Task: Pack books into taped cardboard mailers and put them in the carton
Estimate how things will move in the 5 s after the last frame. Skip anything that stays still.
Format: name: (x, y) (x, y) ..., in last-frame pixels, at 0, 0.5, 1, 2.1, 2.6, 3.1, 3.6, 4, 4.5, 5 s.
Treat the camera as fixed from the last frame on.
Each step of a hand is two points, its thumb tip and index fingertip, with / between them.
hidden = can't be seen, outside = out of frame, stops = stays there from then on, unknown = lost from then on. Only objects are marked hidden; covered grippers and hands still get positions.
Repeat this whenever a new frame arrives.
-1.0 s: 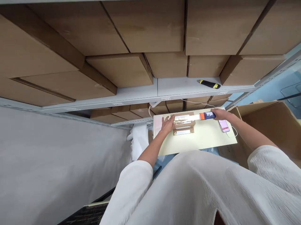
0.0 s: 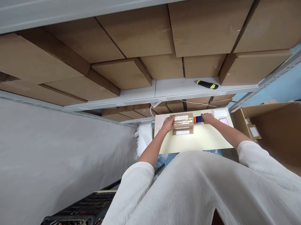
orange and blue tape dispenser: (199, 119) (198, 121) (208, 122) (210, 129) stops
left hand: (175, 126)/(175, 115) (173, 125)/(176, 116) (174, 125)/(176, 116) (180, 128)/(179, 119) (174, 116)/(169, 110) (175, 131)/(170, 122) (176, 122)/(168, 116) (170, 125)/(165, 117) (175, 128)/(176, 122) (176, 132)/(177, 130)
right hand: (205, 123)/(202, 118) (201, 126)/(200, 120) (208, 126)/(211, 125) (185, 125)/(185, 119) (192, 115)/(196, 110) (193, 126)/(196, 122) (190, 120)/(195, 115) (194, 122)/(197, 118) (192, 119)/(190, 118) (189, 121)/(190, 116)

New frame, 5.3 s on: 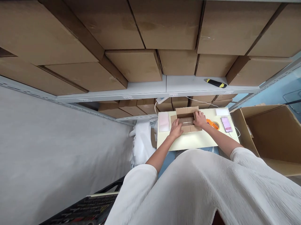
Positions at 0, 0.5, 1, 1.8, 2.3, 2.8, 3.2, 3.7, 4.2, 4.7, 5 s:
pale pink book: (164, 122) (164, 122) (164, 122) (164, 121) (164, 119) (186, 109) (191, 121) (190, 120) (190, 120) hidden hidden
left hand: (182, 131)/(183, 126) (181, 129)/(182, 126) (171, 121)/(172, 118) (163, 124)/(161, 123) (162, 120)/(160, 120) (178, 112)/(178, 110) (184, 117)/(185, 115) (182, 122)/(176, 112) (183, 130)/(183, 118) (180, 122)/(178, 111) (180, 122)/(178, 111)
right hand: (193, 120)/(194, 113) (197, 121)/(196, 112) (195, 126)/(193, 111) (195, 127)/(194, 111) (195, 126)/(193, 111) (195, 125)/(196, 111) (199, 125)/(199, 111) (203, 112)/(202, 108) (200, 114)/(198, 114) (198, 109)/(197, 109) (195, 110)/(196, 106)

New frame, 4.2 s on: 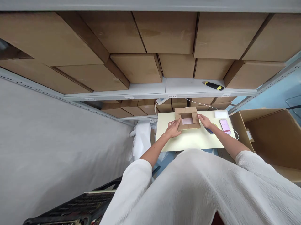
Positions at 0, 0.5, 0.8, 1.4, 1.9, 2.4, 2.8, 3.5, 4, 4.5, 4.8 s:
orange and blue tape dispenser: (209, 129) (209, 129) (209, 129) (209, 129) (209, 126) (209, 126) (211, 123) (189, 113) (196, 113) stops
left hand: (181, 131)/(181, 119) (178, 123)/(177, 112) (178, 123)/(177, 112) (181, 126)/(182, 121) (181, 124)/(182, 118) (181, 125)/(182, 119) (181, 124)/(183, 119) (180, 124)/(183, 119) (180, 124)/(183, 119) (189, 113)/(186, 112) (189, 115)/(185, 111)
right hand: (198, 115)/(196, 116) (196, 111)/(196, 110) (193, 111)/(195, 108) (196, 120)/(197, 117) (210, 125)/(209, 125) (208, 130)/(208, 130) (213, 123)/(213, 124) (190, 118)/(193, 113) (198, 120)/(199, 115) stops

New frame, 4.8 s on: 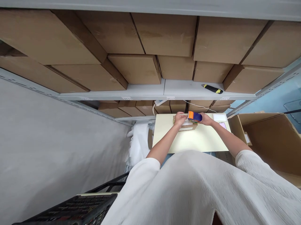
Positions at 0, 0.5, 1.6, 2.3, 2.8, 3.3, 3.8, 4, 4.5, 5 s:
orange and blue tape dispenser: (195, 116) (190, 116) (181, 118) (182, 118) (186, 119) (210, 117) (205, 119) (203, 119) (202, 121) (208, 121)
left hand: (188, 117)/(183, 114) (174, 118)/(169, 115) (174, 123)/(171, 121) (178, 124)/(177, 116) (179, 126)/(178, 117) (177, 126)/(178, 117) (177, 126)/(178, 118) stops
right hand: (197, 123)/(198, 117) (195, 122)/(195, 117) (193, 121)/(190, 117) (192, 121)/(189, 117) (194, 122)/(192, 118) (215, 121)/(214, 117) (211, 123)/(208, 118) (208, 123)/(205, 118) (203, 126)/(204, 120) (210, 123)/(212, 123)

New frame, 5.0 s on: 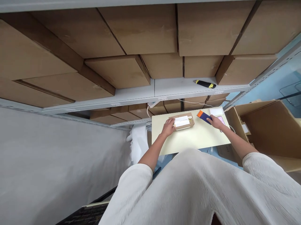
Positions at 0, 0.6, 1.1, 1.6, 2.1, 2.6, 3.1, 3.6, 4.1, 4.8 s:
orange and blue tape dispenser: (205, 117) (180, 87) (179, 86) stops
white shipping label: (216, 111) (216, 111) (216, 111) (216, 111) (216, 111) (216, 111) (213, 109) (214, 108) (217, 108) (206, 108)
left hand: (174, 127)/(176, 119) (175, 128)/(176, 120) (175, 128)/(177, 121) (177, 127)/(180, 121) (200, 123)/(203, 118) (209, 121)/(210, 117) (209, 121)/(209, 118) (213, 112)/(212, 110) (210, 111)/(210, 108) (201, 112)/(199, 109)
right hand: (207, 119)/(208, 119) (183, 93)/(182, 86) (185, 92)/(185, 84) (200, 103)/(199, 102) (224, 116)/(222, 117) (215, 113)/(214, 114) (210, 112)/(212, 112) (216, 110)/(216, 111) (224, 108)/(222, 108) (228, 109)/(226, 108)

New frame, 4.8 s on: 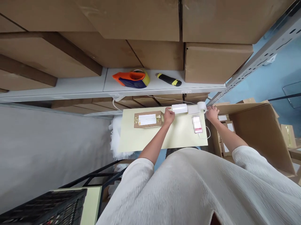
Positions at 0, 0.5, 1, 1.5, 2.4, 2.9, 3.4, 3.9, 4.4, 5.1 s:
small cardboard mailer box: (148, 119) (148, 119) (148, 119) (148, 119) (148, 119) (148, 119) (148, 119) (153, 123) (166, 128) (226, 152)
white shipping label: (179, 109) (167, 115) (146, 123) (145, 120) (148, 122) (146, 122) (148, 121) (152, 122) (166, 129) (228, 154)
left hand: (174, 113)/(172, 108) (163, 117)/(157, 108) (140, 122)/(137, 115) (137, 123)/(138, 118) (139, 124)/(141, 119) (145, 129)/(149, 120) (145, 132)/(144, 118) (147, 132)/(150, 115) (160, 137)/(164, 121) (216, 159)/(225, 144)
right hand: (207, 111)/(206, 109) (172, 120)/(172, 115) (150, 124)/(154, 123) (153, 119)/(155, 112) (158, 121)/(157, 115) (149, 129)/(150, 120) (150, 129)/(157, 117) (159, 130)/(164, 120) (172, 134)/(178, 124) (230, 162)/(243, 158)

